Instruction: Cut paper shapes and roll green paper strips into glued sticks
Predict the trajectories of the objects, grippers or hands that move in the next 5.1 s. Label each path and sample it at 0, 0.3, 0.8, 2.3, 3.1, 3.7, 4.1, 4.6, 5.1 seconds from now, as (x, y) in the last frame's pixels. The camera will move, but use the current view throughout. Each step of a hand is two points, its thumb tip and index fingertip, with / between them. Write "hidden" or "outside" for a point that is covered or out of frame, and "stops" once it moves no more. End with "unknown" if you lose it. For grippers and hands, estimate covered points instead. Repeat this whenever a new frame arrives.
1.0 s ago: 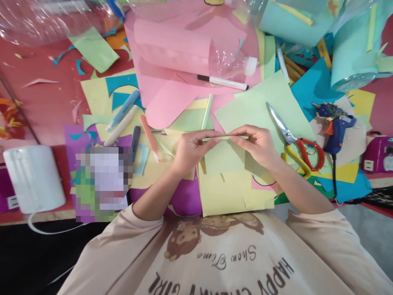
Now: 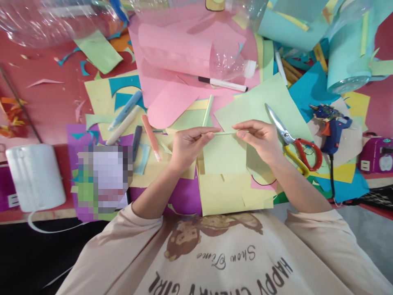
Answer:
left hand: (217, 132)/(220, 131) (223, 140)/(224, 137) (216, 134)/(218, 132) (219, 138)/(220, 134) (217, 136)/(219, 132) (219, 138)/(220, 134) (219, 136)/(220, 134) (221, 139)/(222, 136) (221, 139)/(223, 137)
right hand: (235, 135)/(232, 130) (230, 140)/(227, 139) (234, 135)/(232, 133) (231, 139)/(228, 136) (232, 135)/(233, 134) (232, 137)/(229, 134) (232, 138)/(230, 137) (228, 141)/(225, 142) (230, 137)/(224, 138)

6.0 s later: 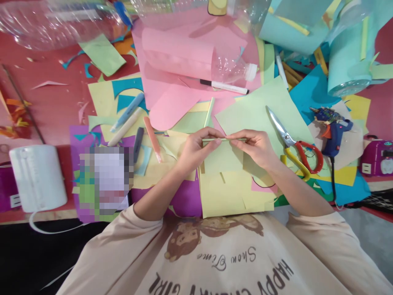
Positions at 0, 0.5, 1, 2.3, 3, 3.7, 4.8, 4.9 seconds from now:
light green paper strip: (223, 153) (225, 155) (226, 155) (226, 151) (228, 150) (229, 148) (237, 143) (237, 143)
left hand: (224, 139)/(223, 139) (224, 140)/(223, 140) (224, 140)/(223, 139) (224, 140)/(222, 138) (222, 139)/(224, 137) (225, 142)/(222, 137) (224, 148)/(227, 150) (225, 149)/(227, 149)
right hand: (231, 142)/(225, 140) (230, 143)/(225, 140) (229, 141)/(229, 142) (229, 141)/(229, 141) (232, 141)/(233, 140) (230, 139)/(232, 142) (233, 138)/(234, 139) (234, 138)/(234, 139)

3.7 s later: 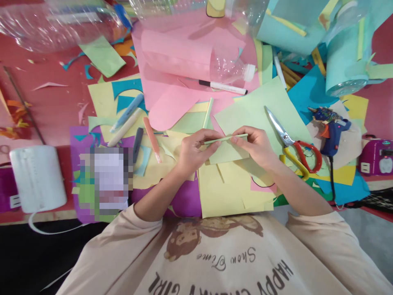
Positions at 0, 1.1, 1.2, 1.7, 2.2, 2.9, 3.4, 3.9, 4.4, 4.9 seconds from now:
light green paper strip: (228, 148) (236, 143) (236, 143) (238, 143) (237, 147) stops
left hand: (223, 142)/(221, 137) (223, 148)/(226, 149) (224, 149)/(225, 149) (231, 158)/(226, 140) (232, 173)/(226, 125) (232, 165)/(230, 125) (233, 170)/(231, 128) (234, 173)/(230, 126) (232, 173)/(228, 125) (231, 164)/(231, 129)
right hand: (229, 139)/(231, 142) (232, 138)/(233, 139) (232, 138)/(233, 139) (228, 142)/(230, 146) (227, 145)/(227, 147) (231, 139)/(231, 149) (225, 147)/(227, 152) (227, 147)/(222, 155) (230, 140)/(229, 154) (222, 151)/(231, 154)

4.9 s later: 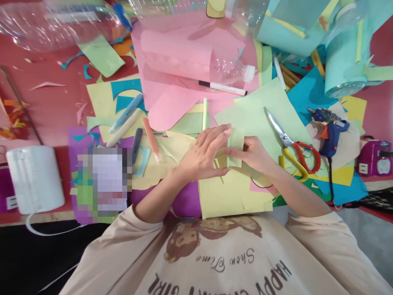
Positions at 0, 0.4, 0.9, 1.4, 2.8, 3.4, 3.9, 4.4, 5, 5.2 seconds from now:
light green paper strip: (235, 146) (234, 148) (231, 148) (231, 147) (225, 149) (220, 145) (221, 145) (220, 145) stops
blue hot glue gun: (332, 129) (332, 129) (332, 129) (332, 129) (332, 129) (332, 129) (336, 130) (318, 130) (272, 133) (266, 131)
left hand: (231, 165)/(231, 131) (233, 175)/(226, 126) (233, 171)/(226, 125) (233, 169)/(230, 128) (225, 146)/(220, 147) (219, 140)/(213, 144) (219, 142)/(215, 144) (218, 142)/(214, 143) stops
right hand: (222, 152)/(231, 155) (225, 149)/(230, 158) (224, 146)/(236, 160) (223, 150)/(237, 159) (219, 157)/(232, 164) (320, 136)/(311, 137) (326, 143)/(334, 143) unknown

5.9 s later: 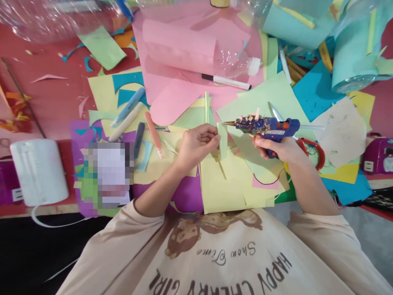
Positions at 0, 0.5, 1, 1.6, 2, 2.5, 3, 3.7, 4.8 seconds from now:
light green paper strip: (222, 140) (222, 140) (222, 139) (220, 137) (220, 136) (218, 134) (217, 133) (214, 131) (209, 127)
blue hot glue gun: (270, 129) (270, 129) (269, 130) (268, 132) (267, 132) (266, 134) (265, 136) (263, 138) (261, 141)
left hand: (220, 138)/(217, 139) (219, 138)/(217, 140) (219, 137)/(216, 138) (220, 134)/(216, 136) (219, 133)/(215, 135) (215, 131)/(212, 133) (216, 128)/(212, 132) (215, 125)/(209, 129) (207, 120)/(203, 125)
right hand: (254, 141)/(256, 145) (254, 141)/(257, 145) (253, 143)/(257, 148) (252, 143)/(257, 149) (250, 145)/(258, 151) (251, 146)/(259, 152) (249, 149)/(258, 153) (249, 152)/(254, 153) (248, 155)/(260, 158)

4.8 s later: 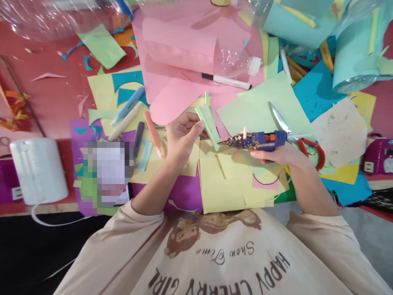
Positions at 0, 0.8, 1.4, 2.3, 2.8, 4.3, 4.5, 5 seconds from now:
light green paper strip: (209, 127) (205, 124) (206, 123) (217, 134) (217, 130) (228, 135) stops
blue hot glue gun: (261, 142) (261, 142) (273, 125) (304, 121) (323, 119) stops
left hand: (206, 120)/(203, 125) (202, 117)/(198, 122) (204, 120)/(201, 123) (218, 129)/(212, 134) (218, 129)/(212, 133) (225, 136)/(225, 138) (225, 137)/(226, 137) (225, 140)/(229, 132)
right hand: (248, 155)/(260, 158) (249, 155)/(261, 158) (263, 136)/(263, 134) unknown

